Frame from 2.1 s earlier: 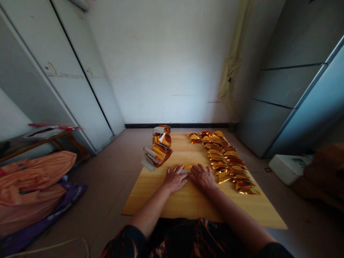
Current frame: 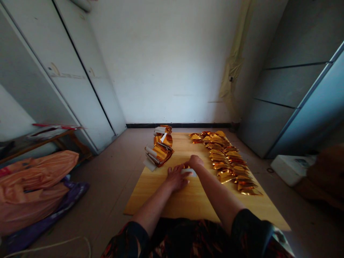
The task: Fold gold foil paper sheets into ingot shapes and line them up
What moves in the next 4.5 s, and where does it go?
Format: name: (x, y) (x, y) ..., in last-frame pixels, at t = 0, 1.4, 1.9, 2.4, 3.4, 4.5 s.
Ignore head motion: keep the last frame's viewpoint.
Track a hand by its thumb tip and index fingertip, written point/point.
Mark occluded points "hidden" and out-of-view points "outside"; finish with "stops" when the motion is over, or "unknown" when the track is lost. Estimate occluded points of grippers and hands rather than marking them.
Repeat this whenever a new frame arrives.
left hand: (188, 182)/(192, 173) (188, 180)/(189, 168) (186, 174)/(188, 171) (188, 172)/(188, 173) (187, 178)/(189, 174) (187, 178)/(190, 176)

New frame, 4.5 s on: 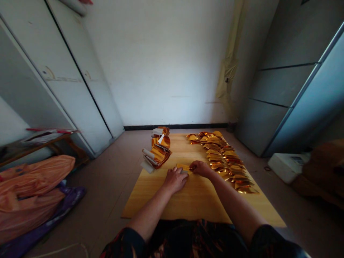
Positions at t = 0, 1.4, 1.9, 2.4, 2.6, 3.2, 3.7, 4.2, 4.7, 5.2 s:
left hand: (185, 179)/(188, 177) (183, 177)/(182, 175) (183, 173)/(181, 175) (180, 172)/(181, 175) (180, 172)/(180, 175) (178, 179)/(181, 179) (177, 179)/(182, 179) (178, 179)/(181, 180) (179, 180)/(181, 180) (177, 182)/(183, 177)
right hand: (194, 171)/(190, 169) (190, 173)/(185, 175) (189, 171)/(184, 172) (189, 169)/(184, 169) (188, 171)/(183, 169) (185, 177)/(183, 177) (185, 176)/(183, 177) (184, 173)/(183, 173) stops

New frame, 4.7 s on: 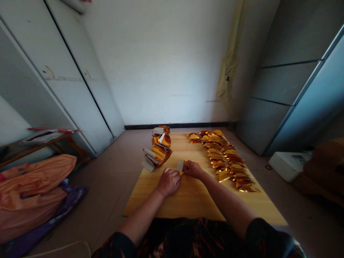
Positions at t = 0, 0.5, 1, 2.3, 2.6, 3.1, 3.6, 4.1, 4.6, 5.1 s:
left hand: (180, 179)/(182, 179) (178, 181)/(184, 176) (179, 182)/(183, 178) (176, 169)/(177, 173) (179, 174)/(178, 174) (178, 171)/(177, 173) (178, 170)/(176, 173) (177, 173)/(177, 174) (180, 176)/(182, 173) (181, 176)/(183, 170)

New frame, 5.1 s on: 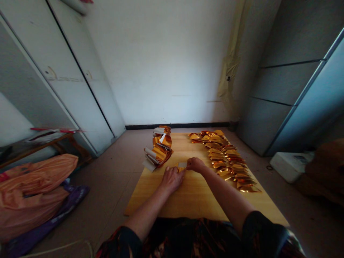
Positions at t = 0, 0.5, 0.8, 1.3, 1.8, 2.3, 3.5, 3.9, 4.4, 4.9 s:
left hand: (182, 176)/(184, 170) (183, 177)/(184, 172) (184, 177)/(184, 172) (182, 174)/(182, 173) (177, 170)/(180, 163) (178, 172)/(181, 167) (180, 173)/(181, 168) stops
right hand: (187, 169)/(188, 167) (191, 168)/(187, 167) (188, 170)/(188, 166) (191, 165)/(188, 166) (186, 178)/(186, 181) (189, 175)/(185, 172) (184, 171)/(183, 172) (182, 172)/(182, 171) (182, 171)/(183, 170) (187, 169)/(183, 167)

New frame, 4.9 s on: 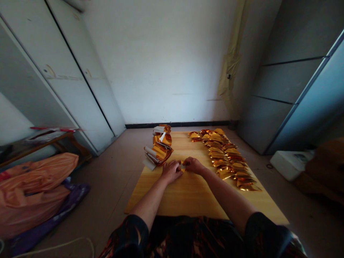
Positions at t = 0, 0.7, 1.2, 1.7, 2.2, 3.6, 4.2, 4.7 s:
left hand: (182, 172)/(181, 167) (184, 171)/(182, 165) (177, 171)/(181, 166) (181, 170)/(183, 167) (182, 173)/(185, 171) (179, 166)/(181, 165) stops
right hand: (187, 168)/(183, 166) (186, 168)/(182, 167) (188, 172)/(186, 172) (189, 172)/(188, 168) (191, 170)/(190, 172) (191, 165)/(192, 165) stops

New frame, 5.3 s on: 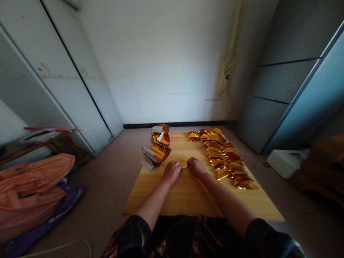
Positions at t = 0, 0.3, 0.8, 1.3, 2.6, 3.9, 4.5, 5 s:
right hand: (190, 164)/(188, 166) (184, 166)/(188, 164) (188, 167)/(188, 164) (192, 165)/(190, 165) (183, 168)/(182, 164) (190, 165)/(189, 167) stops

